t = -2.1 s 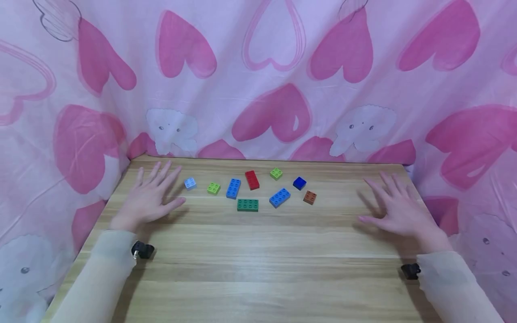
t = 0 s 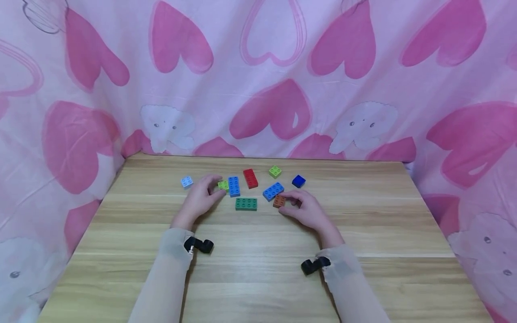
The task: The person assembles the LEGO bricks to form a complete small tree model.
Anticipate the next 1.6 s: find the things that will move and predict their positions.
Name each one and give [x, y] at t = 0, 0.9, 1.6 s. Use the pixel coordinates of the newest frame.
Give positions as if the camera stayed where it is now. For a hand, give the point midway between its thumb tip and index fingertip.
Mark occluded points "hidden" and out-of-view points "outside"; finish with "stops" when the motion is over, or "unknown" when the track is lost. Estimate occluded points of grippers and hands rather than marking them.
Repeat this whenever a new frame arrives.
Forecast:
small lime green LEGO brick: [223, 186] [217, 175] [259, 177]
left hand: [224, 185] [218, 174] [260, 177]

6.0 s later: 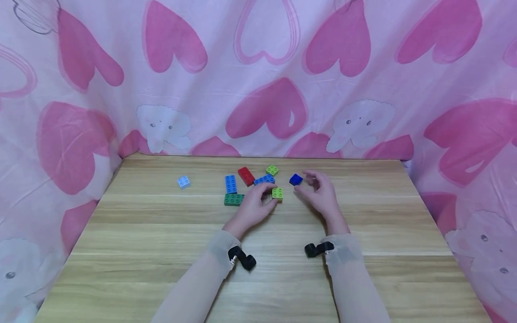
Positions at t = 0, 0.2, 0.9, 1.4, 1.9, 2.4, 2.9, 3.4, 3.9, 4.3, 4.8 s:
small dark blue LEGO brick: [296, 179] [296, 180] [295, 185] [297, 182] [293, 179] [285, 183] [279, 188] stops
right hand: [301, 180] [297, 181] [295, 185] [297, 182] [294, 179] [287, 184] [282, 189] stops

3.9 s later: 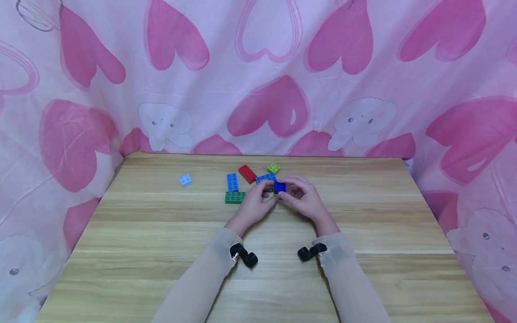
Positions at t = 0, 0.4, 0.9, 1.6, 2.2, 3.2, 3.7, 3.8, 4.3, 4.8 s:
long dark green LEGO brick: [235, 197] [235, 197] [235, 197] [235, 197] [235, 197] [229, 191] [217, 186] [217, 187] [216, 186] [226, 183]
left hand: [278, 190] [278, 190] [278, 190] [277, 190] [275, 190] [238, 194] [222, 189] [220, 187] [222, 186] [233, 182]

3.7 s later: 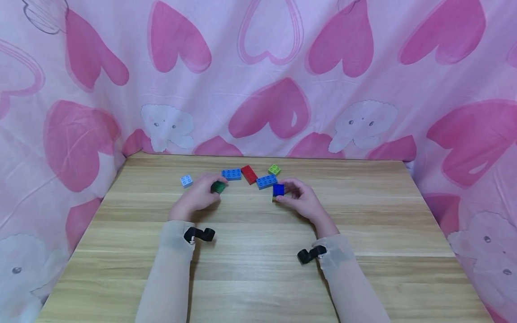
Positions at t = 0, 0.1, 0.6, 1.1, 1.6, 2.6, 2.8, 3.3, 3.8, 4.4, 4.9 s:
long dark green LEGO brick: [218, 187] [218, 188] [217, 187] [227, 184] [241, 182] [257, 187] stops
left hand: [223, 190] [221, 188] [223, 187] [234, 183] [250, 180] [266, 186] stops
right hand: [279, 190] [279, 190] [279, 190] [275, 192] [271, 194] stops

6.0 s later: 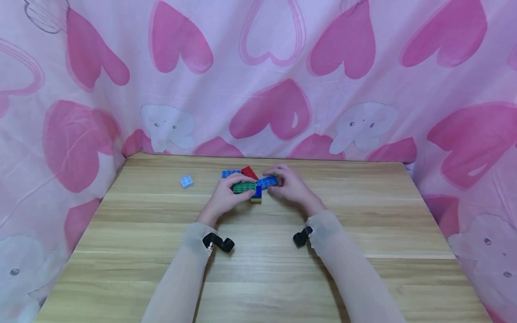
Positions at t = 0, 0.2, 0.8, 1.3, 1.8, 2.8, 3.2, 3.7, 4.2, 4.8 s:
small dark blue LEGO brick: [258, 193] [258, 193] [258, 192] [258, 192] [259, 192] [266, 195] stops
long dark green LEGO brick: [244, 188] [244, 188] [244, 187] [244, 188] [245, 187] [253, 188] stops
long blue LEGO brick: [267, 182] [267, 182] [270, 184] [274, 188] [282, 186] [278, 186] stops
right hand: [266, 182] [265, 182] [264, 185] [269, 187] [277, 187] [274, 186] [272, 188] stops

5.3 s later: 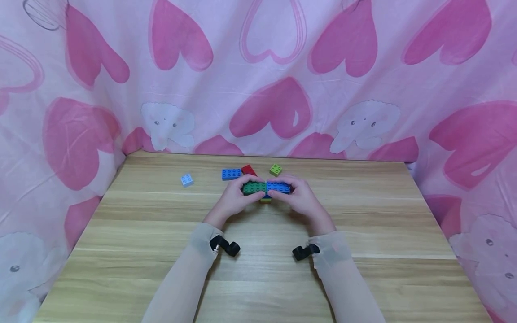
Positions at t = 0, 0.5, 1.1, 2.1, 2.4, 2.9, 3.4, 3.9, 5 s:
left hand: [265, 187] [265, 187] [265, 187] [266, 187] [265, 187] [261, 186] [232, 172] [207, 167] [213, 167]

